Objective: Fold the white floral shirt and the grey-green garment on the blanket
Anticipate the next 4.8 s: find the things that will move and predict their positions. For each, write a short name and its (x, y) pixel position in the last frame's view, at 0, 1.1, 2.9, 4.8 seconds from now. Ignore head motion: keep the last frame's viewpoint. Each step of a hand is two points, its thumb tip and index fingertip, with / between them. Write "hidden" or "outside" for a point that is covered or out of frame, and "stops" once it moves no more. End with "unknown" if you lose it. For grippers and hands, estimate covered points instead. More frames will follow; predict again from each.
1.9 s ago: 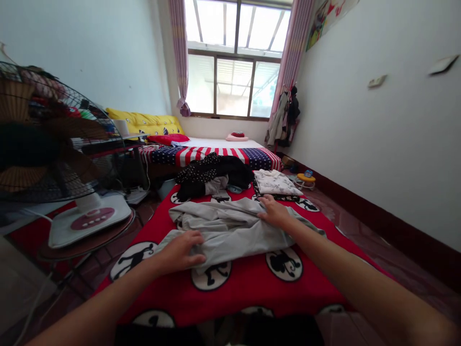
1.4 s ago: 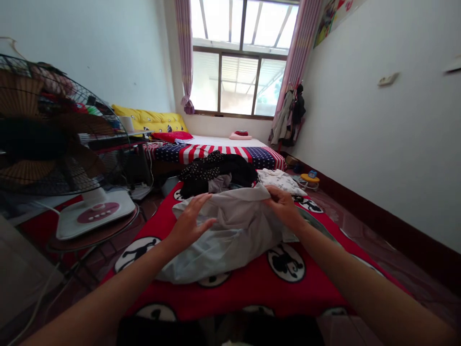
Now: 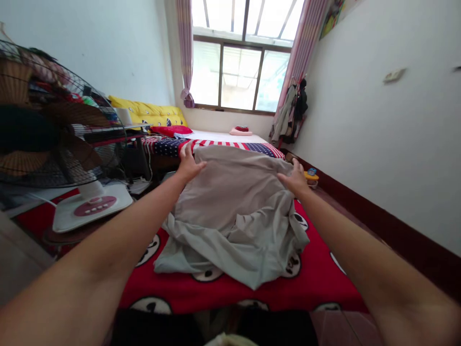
grey-green garment: (234, 213) (243, 219) (253, 217) (228, 227)
left hand: (206, 161)/(190, 143) (203, 205)/(197, 206) unknown
right hand: (278, 173)/(291, 158) (253, 241)/(249, 223) (207, 260)/(207, 245) (269, 224)/(269, 215)

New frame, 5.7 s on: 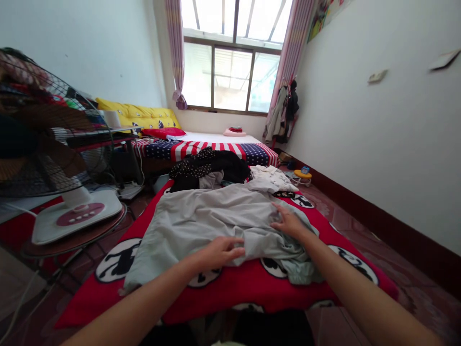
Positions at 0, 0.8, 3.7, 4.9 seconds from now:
grey-green garment: (220, 226) (228, 230) (233, 238) (232, 234)
left hand: (243, 252)/(245, 244) (225, 271)/(224, 274) (213, 212)/(209, 203) (222, 219)/(220, 208)
right hand: (275, 222)/(270, 208) (295, 210)/(292, 210) (302, 222)/(306, 220) unknown

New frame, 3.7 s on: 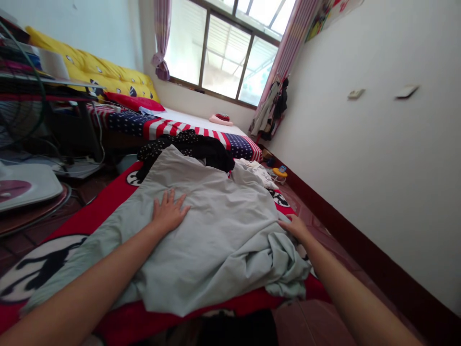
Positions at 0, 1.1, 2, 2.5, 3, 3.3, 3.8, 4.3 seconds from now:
grey-green garment: (209, 235) (208, 232) (203, 233) (205, 236) (204, 235) (193, 235) (185, 237) (184, 237)
left hand: (189, 206)/(185, 195) (199, 215)/(198, 202) (200, 215)/(197, 202) (200, 215)/(198, 202) (199, 214)/(197, 202) (198, 214)/(195, 201) (190, 214)/(193, 201) (190, 214)/(193, 201)

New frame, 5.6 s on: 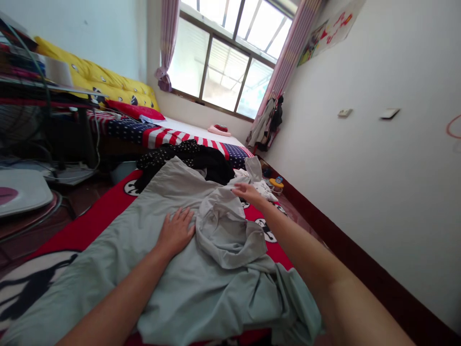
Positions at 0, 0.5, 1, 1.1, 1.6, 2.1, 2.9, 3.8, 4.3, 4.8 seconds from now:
grey-green garment: (187, 255) (181, 255) (203, 247) (204, 248) (201, 248) (207, 242) (218, 241) (199, 245) (206, 240) (223, 243)
left hand: (193, 226)/(194, 213) (193, 225)/(195, 213) (194, 217)/(193, 206) (196, 220)/(195, 209) (196, 226)/(194, 213) (204, 196)/(204, 181) (221, 189)/(221, 186) (148, 223)/(152, 210) (222, 288)/(231, 261) (199, 221)/(209, 218)
right hand: (224, 200)/(227, 193) (204, 259)/(211, 229) (292, 222)/(292, 218) (291, 222)/(293, 215) (258, 235)/(256, 239) (257, 209)/(258, 199) (250, 196)/(250, 192) (288, 231)/(287, 228) (294, 265)/(301, 277) (286, 255)/(268, 236)

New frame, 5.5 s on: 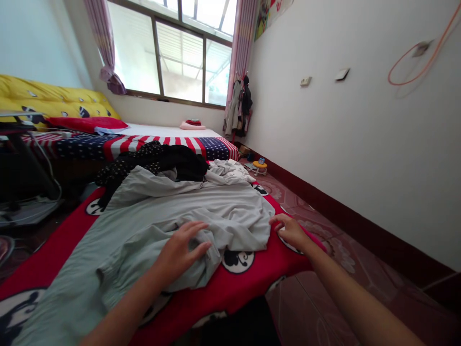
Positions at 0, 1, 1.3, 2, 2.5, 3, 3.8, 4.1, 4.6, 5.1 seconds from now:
grey-green garment: (173, 235) (182, 236) (185, 237) (183, 234) (182, 234) (185, 234) (202, 235) (203, 235) (206, 235) (197, 239)
left hand: (209, 241)/(210, 226) (232, 260)/(237, 254) (234, 248)/(236, 229) (246, 268)/(244, 251) (239, 261)/(233, 247) (228, 230)/(221, 240) (185, 222)/(178, 208) (159, 219)/(154, 210) (142, 217)/(142, 207) (135, 269)/(137, 262)
right hand: (282, 232)/(270, 224) (279, 226)/(280, 228) (274, 215)/(278, 221) (255, 231)/(258, 237) (244, 241)/(244, 237) (237, 213)/(240, 221) (231, 212)/(234, 203) stops

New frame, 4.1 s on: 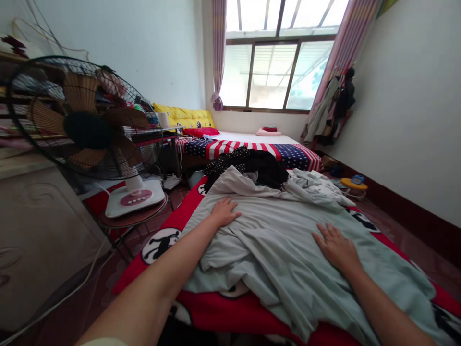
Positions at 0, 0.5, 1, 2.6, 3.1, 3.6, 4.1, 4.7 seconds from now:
grey-green garment: (277, 245) (280, 247) (275, 247) (270, 240) (264, 242) (272, 248) (270, 246) (272, 226)
left hand: (242, 213)/(238, 203) (230, 207)/(229, 198) (229, 248)/(230, 243) unknown
right hand: (315, 234)/(319, 224) (316, 234)/(319, 225) (315, 232)/(317, 226) (395, 262)/(390, 248) outside/(392, 338) (408, 321)/(419, 330) (419, 302)/(421, 296) (359, 208)/(359, 206)

